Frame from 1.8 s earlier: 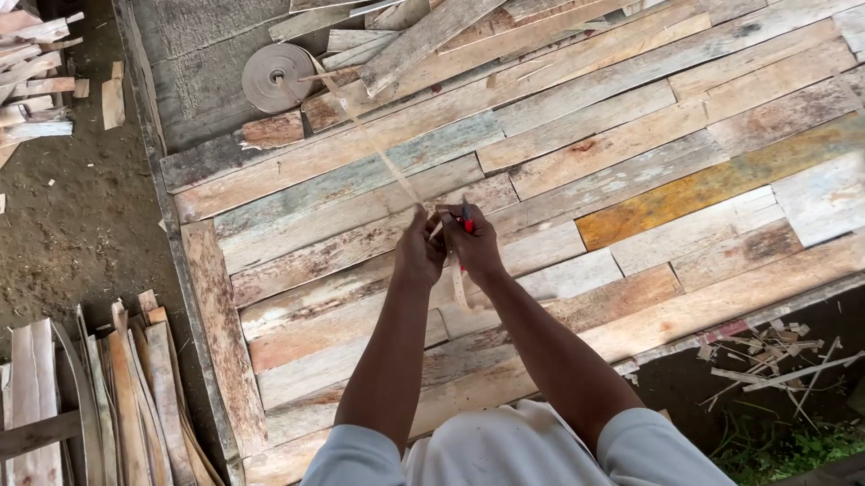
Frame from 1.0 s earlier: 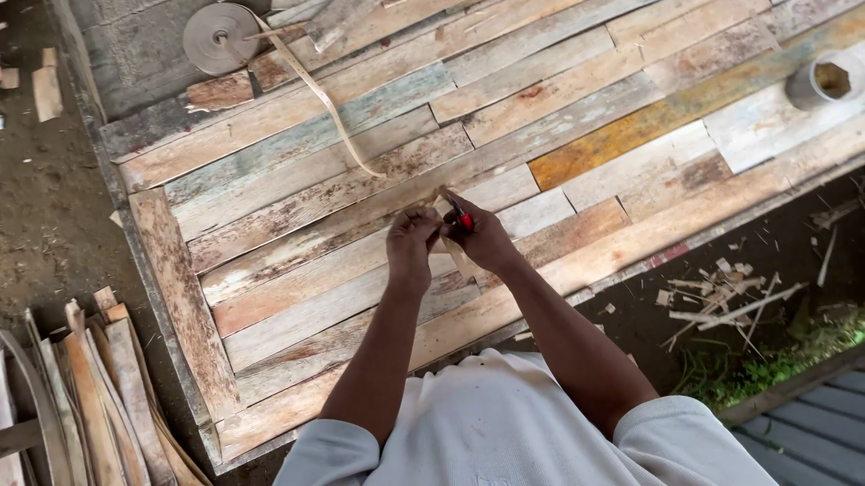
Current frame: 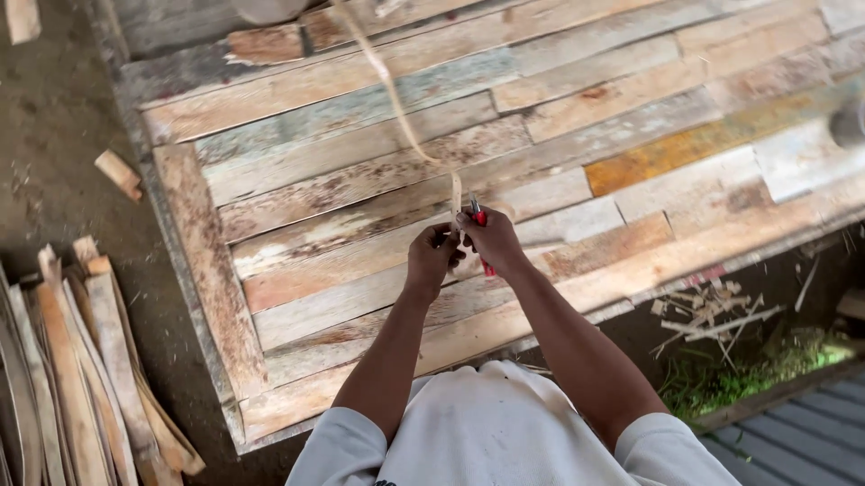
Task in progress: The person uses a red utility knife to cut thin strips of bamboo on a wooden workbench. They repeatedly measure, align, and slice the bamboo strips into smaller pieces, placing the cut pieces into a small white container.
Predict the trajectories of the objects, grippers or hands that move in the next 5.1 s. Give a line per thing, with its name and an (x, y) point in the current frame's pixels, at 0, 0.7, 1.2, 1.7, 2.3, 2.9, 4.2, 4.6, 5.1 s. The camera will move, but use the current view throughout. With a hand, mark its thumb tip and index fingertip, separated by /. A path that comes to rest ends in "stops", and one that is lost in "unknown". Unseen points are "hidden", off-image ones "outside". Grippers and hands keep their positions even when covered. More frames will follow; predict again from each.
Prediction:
red utility knife: (481, 229) (360, 173) (383, 183) (555, 254) (588, 248) (710, 269) outside outside outside
thin tan perforated strip: (457, 223) (389, 222) (435, 252) (495, 241) (583, 202) (753, 241) outside outside outside
roll of tan tape: (270, 5) (280, 13) outside outside outside hidden hidden hidden hidden
left hand: (457, 229)/(455, 228) (388, 217)/(393, 219) (423, 230)/(423, 225) (481, 253)/(477, 249) (555, 207)/(559, 204) (771, 177)/(793, 174) outside outside outside
right hand: (460, 218)/(458, 220) (354, 179)/(354, 168) (370, 183)/(360, 165) (538, 256)/(546, 246) (583, 251)/(585, 250) (711, 280)/(703, 276) outside outside outside

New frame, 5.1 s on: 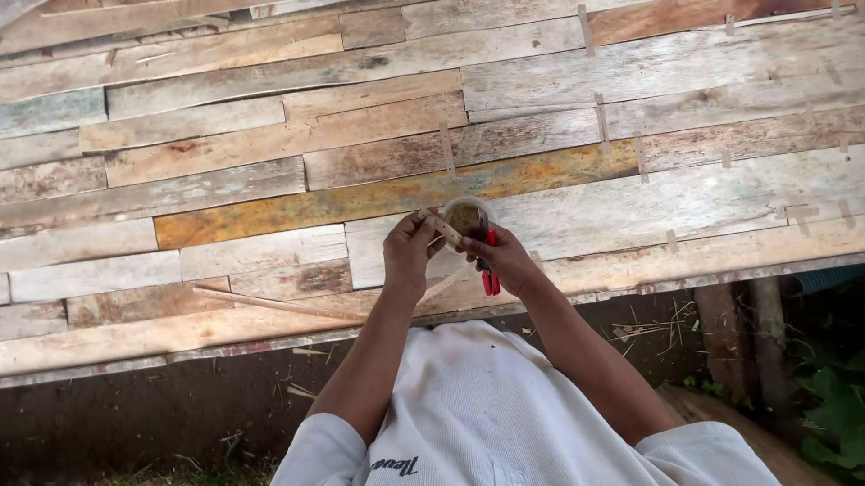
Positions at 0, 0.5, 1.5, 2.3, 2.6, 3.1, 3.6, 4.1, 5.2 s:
red utility knife: (489, 254) (505, 249) (510, 249) (502, 222) (497, 221) (507, 230) (528, 255) (533, 277) (557, 235)
thin tan perforated strip: (426, 292) (390, 283) (458, 289) (395, 283) (378, 285) (471, 288) (488, 298) (494, 307) (523, 226)
left hand: (431, 219)/(435, 210) (434, 212)/(432, 198) (418, 186)/(420, 185) (485, 256)/(479, 218) (489, 256)/(484, 215) (488, 260)/(484, 217) (478, 262)/(488, 222) (456, 255)/(470, 225) (461, 173)/(455, 173)
right hand: (463, 243)/(463, 234) (483, 250)/(483, 248) (486, 244)/(490, 246) (489, 225)/(493, 230) (487, 222)/(494, 230) (495, 234)/(500, 240) (504, 257)/(509, 261) (512, 278)/(515, 282) (529, 230)/(536, 229)

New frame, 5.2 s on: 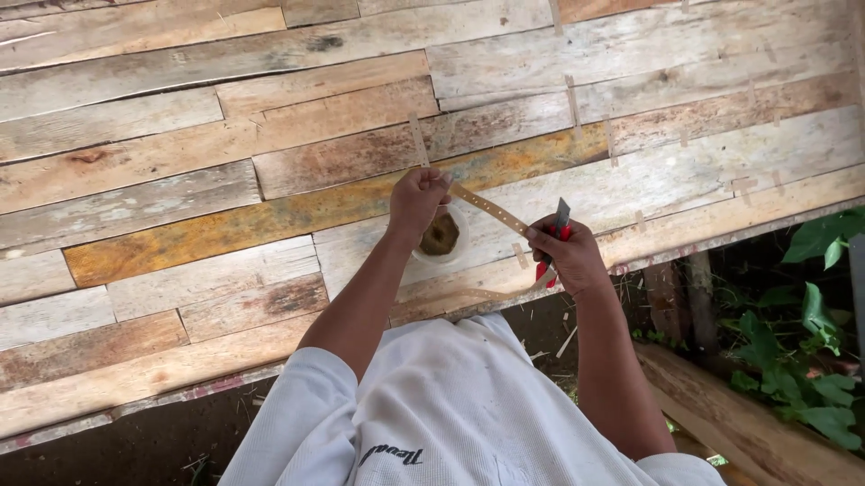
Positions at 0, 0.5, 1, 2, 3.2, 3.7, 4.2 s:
red utility knife: (557, 238) (548, 232) (523, 197) (469, 127) (464, 126) stops
thin tan perforated strip: (519, 229) (515, 227) (496, 184) (446, 118) (445, 127) (444, 122) (442, 147)
left hand: (447, 175)/(438, 172) (435, 158)/(438, 151) (427, 92)/(431, 90) (417, 38)/(416, 40) (411, 45)/(408, 33) (408, 39)/(407, 34) (460, 79)/(444, 40)
right hand: (527, 234)/(534, 232) (519, 228)/(525, 228) (494, 186)/(498, 188) (450, 116)/(452, 124) (447, 116)/(448, 128) (447, 120)/(447, 131) (449, 118)/(451, 124)

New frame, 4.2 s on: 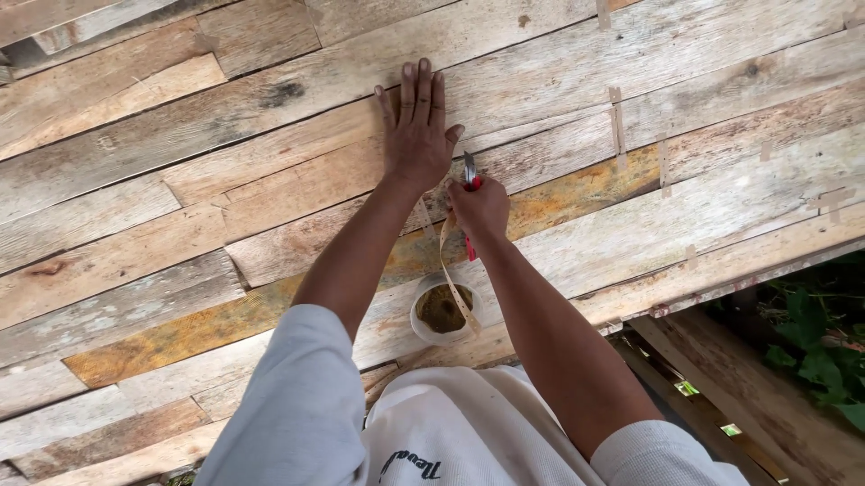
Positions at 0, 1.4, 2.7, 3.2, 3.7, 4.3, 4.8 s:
red utility knife: (472, 192) (475, 188) (485, 168) (483, 166) stops
thin tan perforated strip: (446, 223) (453, 236) (483, 243) (479, 243) stops
left hand: (464, 123)/(438, 73) (457, 176)/(448, 88) (455, 192)/(449, 88) (456, 147)/(416, 67) (455, 145)/(427, 85) (449, 162)/(437, 109) (439, 186)/(447, 143)
right hand: (452, 184)/(455, 198) (452, 188)/(457, 198) (454, 172)/(480, 180) stops

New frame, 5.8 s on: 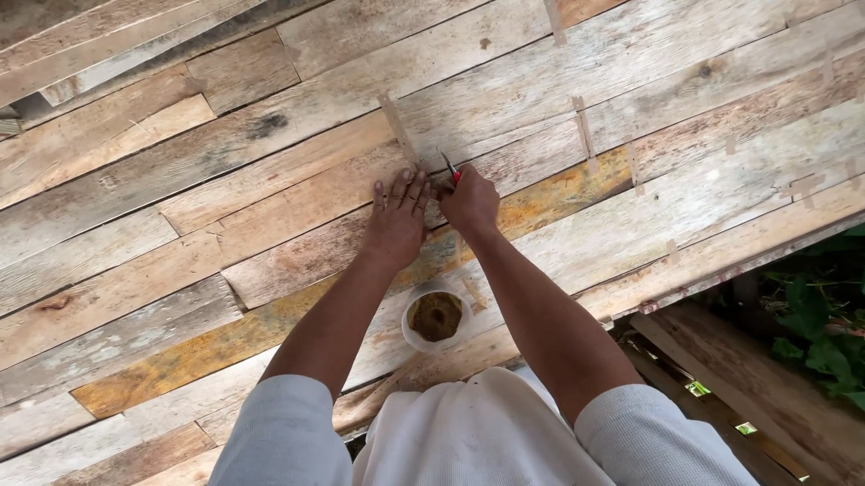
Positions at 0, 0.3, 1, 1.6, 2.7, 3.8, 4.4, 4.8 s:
red utility knife: (456, 177) (459, 179) (492, 216) (494, 314) (490, 358) (476, 325) (541, 338) (578, 310)
thin tan perforated strip: (464, 259) (471, 259) (486, 272) (488, 354) (473, 371) (462, 331) (512, 363) (546, 336)
left hand: (432, 232)/(428, 186) (434, 241)/(430, 185) (437, 236)/(436, 208) (467, 312)/(464, 316) (419, 340)/(420, 337) (447, 309)/(393, 279) (443, 305)/(392, 278) (473, 254)/(462, 219)
right hand: (438, 187)/(455, 188) (440, 190)/(457, 188) (468, 205)/(470, 203) (470, 317)/(469, 309) (468, 365)/(468, 357) (463, 331)/(472, 325) (515, 342)/(519, 338) (561, 287)/(562, 295)

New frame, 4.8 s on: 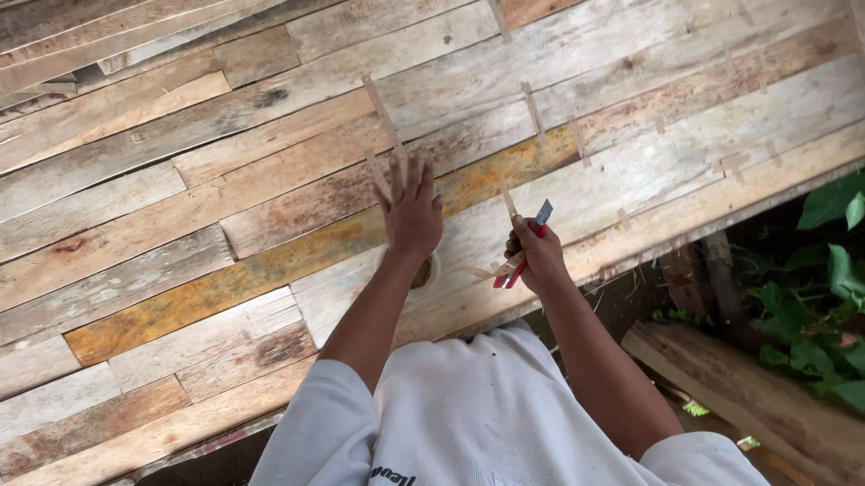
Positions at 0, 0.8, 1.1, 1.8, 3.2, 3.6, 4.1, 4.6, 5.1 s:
red utility knife: (530, 240) (547, 137) (543, 130) (529, 105) (552, 92) (550, 122) (547, 125) (545, 128) (564, 119)
thin tan perforated strip: (504, 267) (525, 184) (510, 181) (517, 159) (521, 153) (514, 163) (513, 163) (514, 168) (532, 177)
left hand: (436, 193)/(426, 161) (483, 121)/(477, 94) (483, 125)/(483, 99) (481, 132)/(484, 104) (492, 136)/(493, 103) (493, 135)/(502, 101) (506, 118)/(524, 93) (508, 128)/(522, 94) (517, 130)/(528, 98)
right hand: (513, 218)/(516, 229) (528, 125)/(532, 136) (529, 114)/(528, 124) (520, 100)/(527, 104) (534, 86)/(534, 88) (535, 108)/(537, 118) (534, 113)/(537, 123) (532, 119)/(535, 129) (549, 122)/(555, 126)

